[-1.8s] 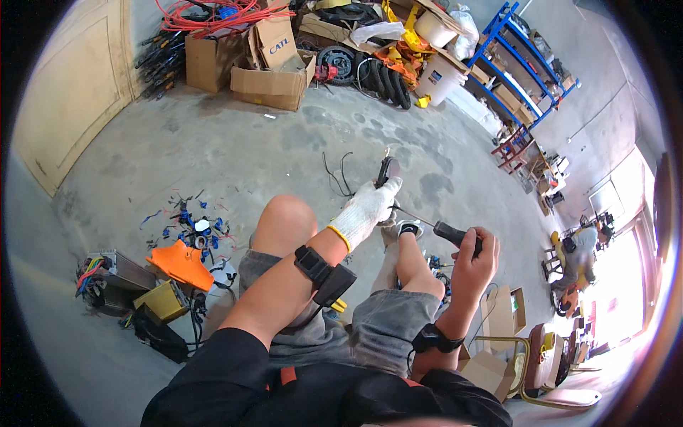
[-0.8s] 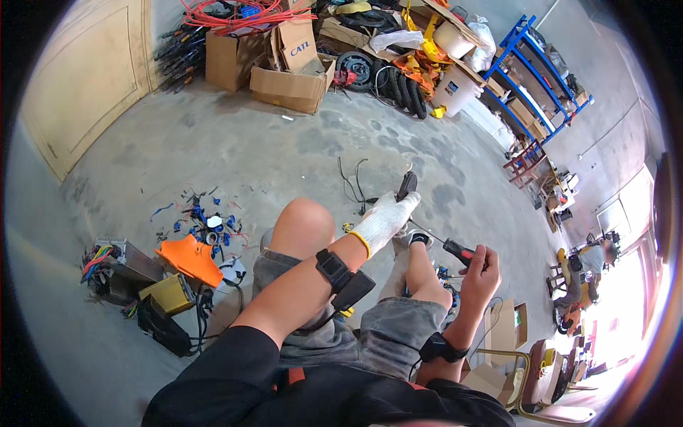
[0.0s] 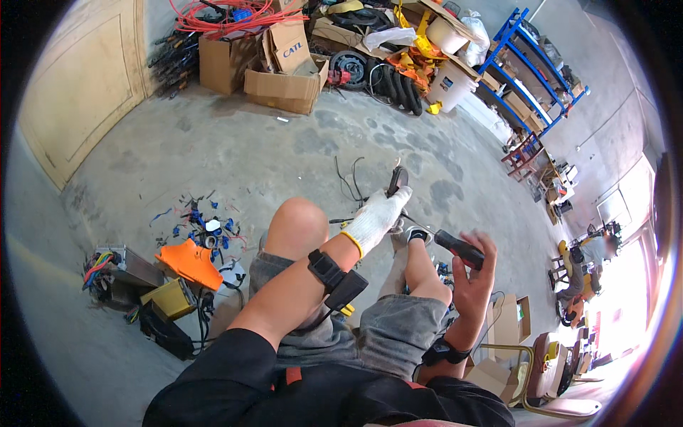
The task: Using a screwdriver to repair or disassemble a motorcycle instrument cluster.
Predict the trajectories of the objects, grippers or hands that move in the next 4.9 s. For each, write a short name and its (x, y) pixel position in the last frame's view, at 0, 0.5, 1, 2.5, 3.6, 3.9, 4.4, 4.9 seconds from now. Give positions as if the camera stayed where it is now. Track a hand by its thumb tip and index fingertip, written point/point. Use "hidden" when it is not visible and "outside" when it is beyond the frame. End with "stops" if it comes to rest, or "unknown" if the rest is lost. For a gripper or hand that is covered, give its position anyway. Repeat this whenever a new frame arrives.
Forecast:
black oval instrument cluster: (397, 185) (395, 180) (395, 182) (396, 196) (397, 199) stops
left hand: (407, 189)/(400, 202) (406, 181)/(402, 196) (406, 177)/(402, 197) (389, 170)/(398, 193) (390, 173)/(402, 201) stops
right hand: (459, 255)/(471, 237) (463, 257)/(480, 233) (462, 247)/(482, 227) (471, 237)/(476, 232) (477, 241)/(489, 226) (474, 234)/(474, 234) (467, 231)/(472, 225) (467, 237)/(478, 219)

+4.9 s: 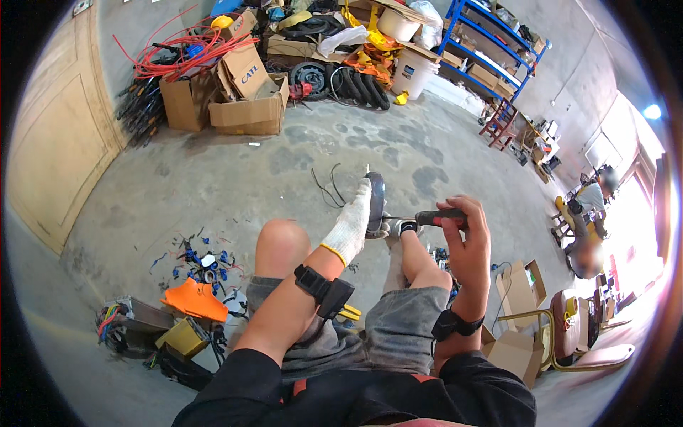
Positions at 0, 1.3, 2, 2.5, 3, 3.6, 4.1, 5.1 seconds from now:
black oval instrument cluster: (377, 201) (372, 200) (370, 198) (367, 196) (367, 194) (360, 196) (341, 190) (343, 196)
black and red screwdriver: (425, 218) (426, 220) (424, 219) (422, 220) (420, 219) (467, 216) hidden hidden
left hand: (362, 178)/(380, 202) (357, 176)/(374, 200) (356, 174)/(372, 199) (355, 173)/(374, 198) (354, 171)/(373, 196) (343, 174)/(372, 196) (320, 167)/(359, 184) (322, 171)/(357, 193)
right hand: (442, 221)/(450, 201) (448, 218)/(456, 212) (447, 217)/(453, 214) (437, 225)/(449, 212) (433, 233)/(443, 214) (502, 203)/(494, 200) (350, 248)/(354, 248) (342, 269)/(345, 271)

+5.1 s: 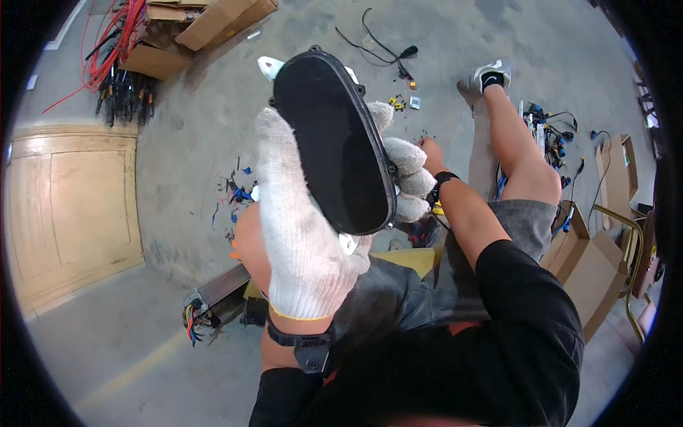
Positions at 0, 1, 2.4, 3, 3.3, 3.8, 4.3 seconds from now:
black oval instrument cluster: (333, 142) (420, 152) (209, 168) (241, 144) (326, 117) (428, 114) (481, 147)
black and red screwdriver: hidden (499, 213) hidden hidden hidden (475, 151) (506, 204)
left hand: (253, 119)/(370, 109) (334, 107)/(458, 119) (171, 170)/(213, 120) (179, 150)/(259, 102) (262, 100)/(345, 81) (372, 84)/(450, 104) (430, 108)/(501, 107)
right hand: (415, 143)/(420, 144) (497, 138)/(497, 140) (340, 163)/(341, 160) (356, 150)/(358, 149) (379, 108)/(377, 108) (458, 87)/(453, 79) (516, 131)/(515, 119)

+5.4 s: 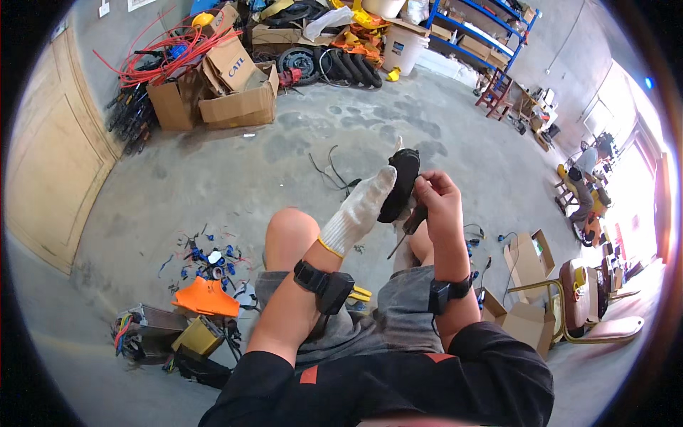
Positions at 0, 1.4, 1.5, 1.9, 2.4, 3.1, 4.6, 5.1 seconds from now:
black oval instrument cluster: (400, 186) (382, 212) (382, 214) (379, 209) (374, 205) (371, 204) (371, 205) (365, 205)
black and red screwdriver: (412, 224) (429, 239) (429, 239) (432, 241) (423, 204) (444, 182) (437, 193) (429, 189)
left hand: (387, 165)/(409, 176) (396, 201)/(401, 184) (396, 197)/(401, 182) (385, 177)/(391, 177) (365, 161)/(381, 175) (362, 160)/(379, 172) (372, 163)/(379, 171) (365, 161)/(373, 169)
right hand: (418, 178)/(419, 173) (399, 203)/(398, 193) (398, 201)/(398, 191) (404, 197)/(405, 193) (486, 181)/(475, 174) (454, 181)/(500, 168) (454, 187)/(458, 181) (451, 190)/(455, 182)

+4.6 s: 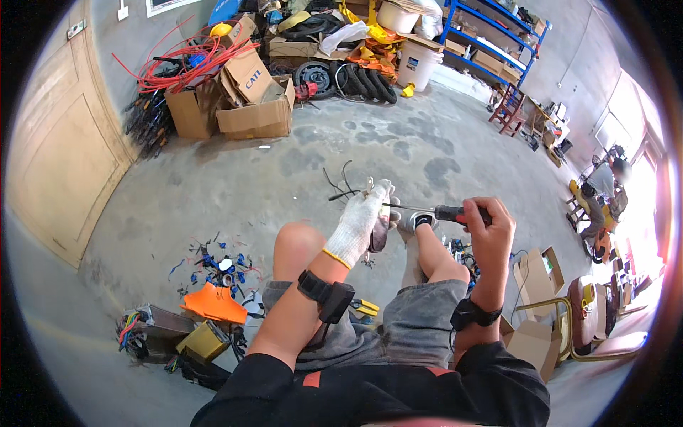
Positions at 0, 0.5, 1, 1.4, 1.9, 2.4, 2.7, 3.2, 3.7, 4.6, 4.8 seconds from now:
black oval instrument cluster: (380, 224) (375, 224) (375, 221) (374, 218) stops
black and red screwdriver: (444, 213) (437, 210) (433, 209) (428, 213) (427, 215) (427, 219) (430, 217) (427, 214) stops
left hand: (382, 183)/(389, 191) (376, 181)/(383, 190) (373, 179)/(383, 187) (369, 179)/(378, 185) (375, 181)/(379, 190) (375, 182)/(380, 190) (374, 180)/(380, 188) (368, 178)/(374, 188) (367, 176)/(377, 187) (375, 179)/(383, 189) (368, 177)/(377, 188)
right hand: (461, 208)/(466, 202) (458, 211)/(462, 203) (457, 212)/(463, 205) (454, 221)/(468, 190) (457, 222)/(462, 203) (448, 229)/(455, 220) (453, 222)/(465, 203) (444, 225)/(453, 209) (442, 238)/(448, 216) (453, 217)/(463, 206) (446, 220)/(462, 202)

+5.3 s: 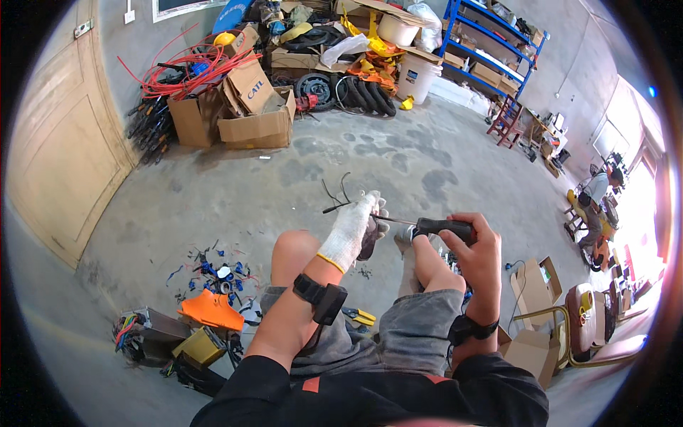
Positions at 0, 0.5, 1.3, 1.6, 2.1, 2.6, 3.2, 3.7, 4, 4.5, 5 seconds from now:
right hand: (443, 236)/(455, 219) (440, 243)/(449, 227) (435, 238)/(442, 219) (450, 221)/(461, 208) (451, 228)/(461, 225) (437, 244)/(444, 226) (435, 249)/(441, 228) (438, 236)/(454, 216) (453, 218)/(463, 218) (442, 229)/(454, 219) (432, 250)/(440, 225)

